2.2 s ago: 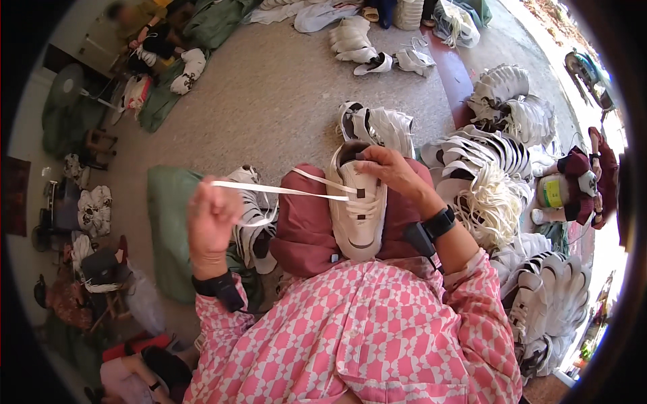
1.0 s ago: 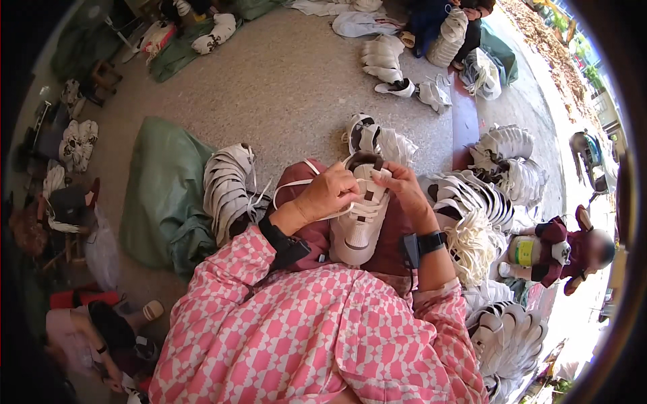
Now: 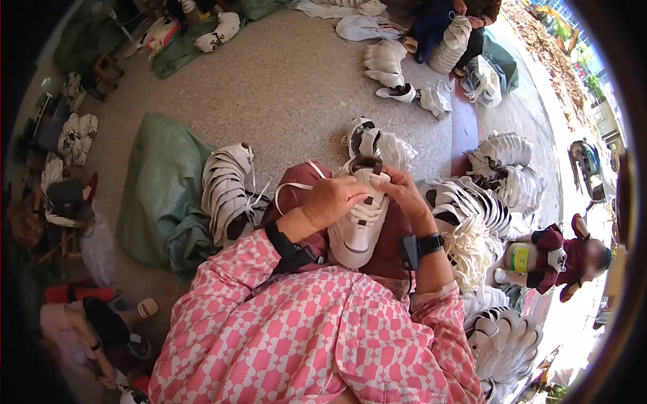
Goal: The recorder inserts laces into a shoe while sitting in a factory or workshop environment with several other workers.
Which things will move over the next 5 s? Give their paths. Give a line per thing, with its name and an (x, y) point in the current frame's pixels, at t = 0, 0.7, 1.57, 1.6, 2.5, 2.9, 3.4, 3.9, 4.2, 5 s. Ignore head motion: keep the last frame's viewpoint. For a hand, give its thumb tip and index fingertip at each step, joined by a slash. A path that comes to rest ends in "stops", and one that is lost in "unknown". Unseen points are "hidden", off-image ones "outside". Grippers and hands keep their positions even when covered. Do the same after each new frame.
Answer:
flat white shoelace: (354, 204) (356, 205) (358, 206) (358, 206) (351, 213) (372, 206) (392, 210) (379, 209) (372, 211) (373, 210)
left hand: (361, 198)/(362, 194) (358, 197)/(355, 197) (360, 199)/(360, 195) (361, 199)/(360, 195) (360, 203)/(370, 182) (368, 187)/(369, 183) (369, 184)/(371, 174) (353, 205)/(351, 201) (355, 206)/(351, 203) (358, 204)/(354, 199)
right hand: (374, 182)/(368, 177) (377, 183)/(369, 177) (375, 185)/(369, 175) (375, 185)/(369, 175) (374, 210)/(374, 205) (467, 199)/(460, 197) (502, 231)/(502, 229) (401, 219)/(403, 205) (390, 212)/(392, 208) (394, 181)/(398, 193)

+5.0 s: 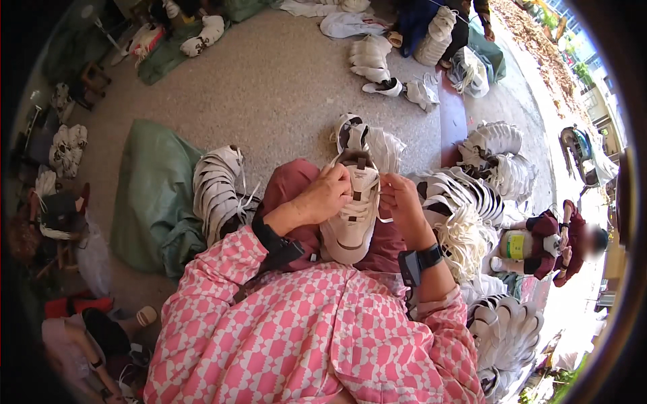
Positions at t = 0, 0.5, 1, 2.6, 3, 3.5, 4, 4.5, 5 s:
flat white shoelace: (364, 205) (364, 204) (371, 201) (357, 200) (357, 204) (356, 207) (355, 200) (340, 173) (346, 201)
left hand: (349, 200)/(344, 195) (348, 193)/(344, 193) (343, 193)/(346, 190) (333, 185)/(333, 180) (359, 195)/(357, 188) (359, 198)/(360, 193) (357, 197)/(355, 191) (296, 95)/(293, 94) (306, 191)/(304, 184)
right hand: (383, 175)/(388, 186) (382, 179)/(385, 190) (422, 199)/(413, 206) (401, 200)/(400, 203) (379, 202)/(379, 201) (377, 201)/(374, 203) (374, 194)/(374, 181) (372, 197)/(366, 180) (385, 192)/(373, 179)

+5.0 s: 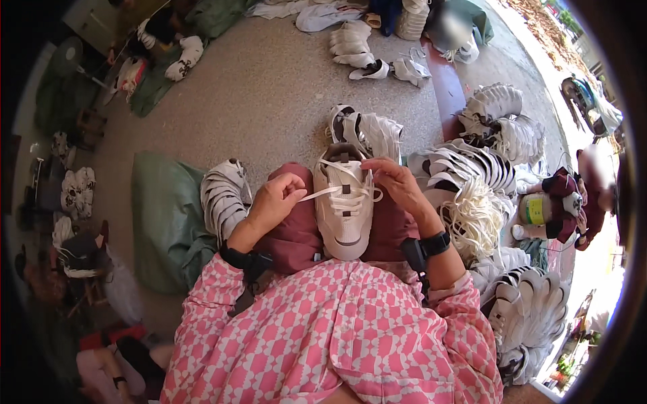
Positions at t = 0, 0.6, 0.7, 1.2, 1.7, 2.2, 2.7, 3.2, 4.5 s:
flat white shoelace: (343, 196) (355, 194) (358, 195) (356, 192) (347, 191) (356, 198) (356, 200) (357, 195) (309, 187)
left hand: (301, 193)/(297, 187) (344, 181)/(346, 170) (355, 180)/(355, 171) (353, 164)/(349, 166) (341, 162)/(338, 149) (359, 188)/(359, 183) (359, 187)/(359, 182) (361, 181)/(354, 179) (189, 184)/(199, 176)
right hand: (380, 180)/(365, 169) (386, 192)/(386, 189) (385, 193)/(384, 195) (390, 188)/(387, 185) (382, 181)/(381, 176) (377, 184)/(377, 192) (376, 192)/(373, 183) (377, 185)/(383, 188) (350, 179)/(349, 176)

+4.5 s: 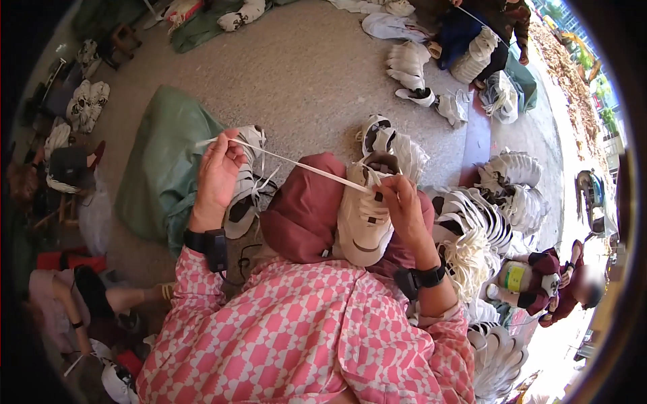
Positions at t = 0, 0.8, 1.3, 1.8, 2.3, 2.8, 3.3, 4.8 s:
flat white shoelace: (344, 183) (372, 199) (366, 199) (367, 203) (363, 204) (363, 203) (365, 199) (391, 201)
left hand: (222, 134)/(235, 130) (318, 157)/(320, 165) (352, 195)/(348, 198) (361, 192)/(352, 193) (353, 198)/(371, 189) (356, 197)/(364, 186) (358, 198)/(368, 189) (363, 210)/(362, 200)
right hand: (383, 190)/(384, 186) (454, 215)/(453, 211) (398, 183)/(395, 173) (400, 190)/(397, 178) (401, 200)/(398, 183) (402, 196)/(401, 179) (386, 201)/(388, 196) (480, 185)/(477, 178)

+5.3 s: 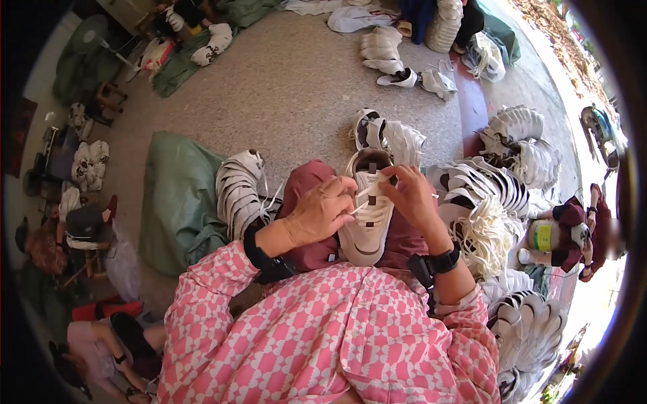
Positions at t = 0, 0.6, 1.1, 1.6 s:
flat white shoelace: (371, 202) (369, 203) (382, 200) (377, 184)
left hand: (351, 216)/(345, 208) (344, 228)/(339, 220) (369, 189)/(367, 181) (381, 189)/(379, 185)
right hand: (386, 187)/(387, 174) (394, 195)/(398, 176) (412, 190)/(409, 193) (396, 137)/(395, 126)

